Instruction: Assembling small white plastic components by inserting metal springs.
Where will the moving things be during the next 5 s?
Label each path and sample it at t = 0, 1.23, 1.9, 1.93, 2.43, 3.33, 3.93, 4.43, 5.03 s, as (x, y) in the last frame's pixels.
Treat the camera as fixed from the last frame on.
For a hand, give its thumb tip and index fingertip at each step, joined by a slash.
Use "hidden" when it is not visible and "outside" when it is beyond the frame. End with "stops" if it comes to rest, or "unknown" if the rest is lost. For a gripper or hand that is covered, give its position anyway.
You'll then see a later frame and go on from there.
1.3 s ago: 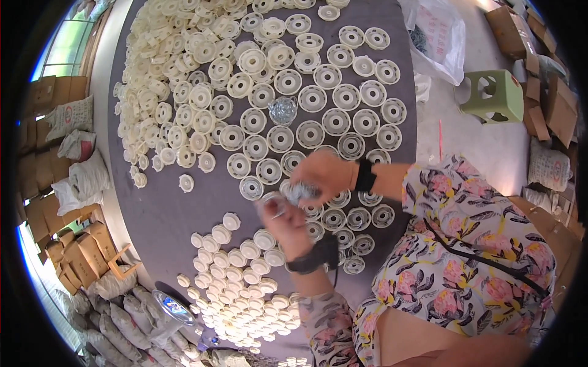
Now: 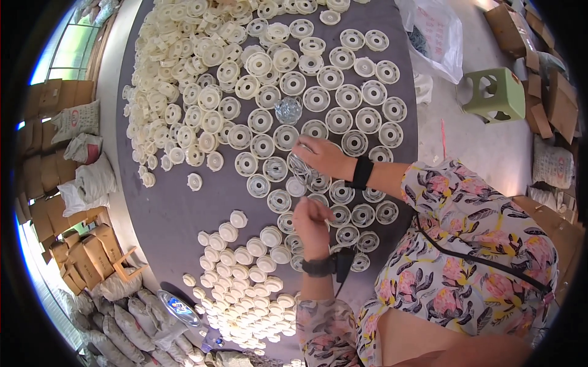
bunch of metal springs: (301, 166) (298, 183) (289, 191) (285, 187) (291, 196) (316, 206) (317, 211) (318, 209) (334, 219)
metal wire spring: hidden hidden (314, 129) (315, 130) (329, 116) (318, 128) (310, 134) (309, 135) hidden
left hand: (306, 197)/(316, 208) (307, 192)/(289, 181) (267, 190)/(295, 199) (265, 184)/(292, 193) (272, 197)/(292, 199) (304, 199)/(315, 206) (310, 206)/(320, 214) (312, 209)/(322, 216) (344, 221)/(325, 224)
right hand: (292, 159)/(296, 156) (289, 172)/(301, 181) (313, 131)/(315, 135) (315, 131)/(316, 139) (321, 128)/(330, 115) (325, 132)/(322, 123) (313, 136)/(320, 126) (316, 123)/(319, 121) (330, 212)/(334, 214)

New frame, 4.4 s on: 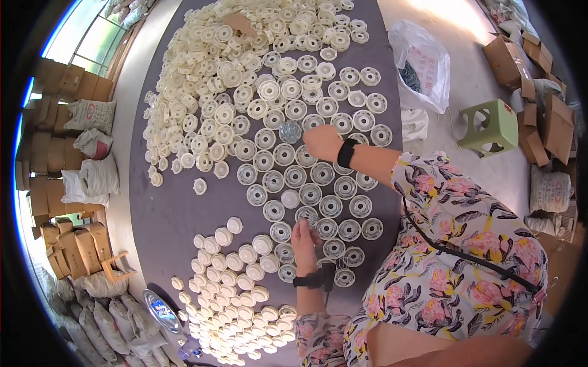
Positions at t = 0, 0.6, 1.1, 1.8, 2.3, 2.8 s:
bunch of metal springs: (308, 221) (322, 233) (330, 244) (319, 235) (320, 239) (325, 211)
left hand: (302, 219)/(311, 228) (331, 233)/(313, 236) (342, 247)/(323, 247) (328, 236)/(327, 236) (305, 243)/(321, 247) (338, 208)/(323, 215)
right hand: (313, 146)/(315, 145) (319, 225)/(323, 228) (325, 234)/(329, 242) (320, 224)/(318, 227) (316, 233)/(317, 233) (356, 191)/(357, 175)

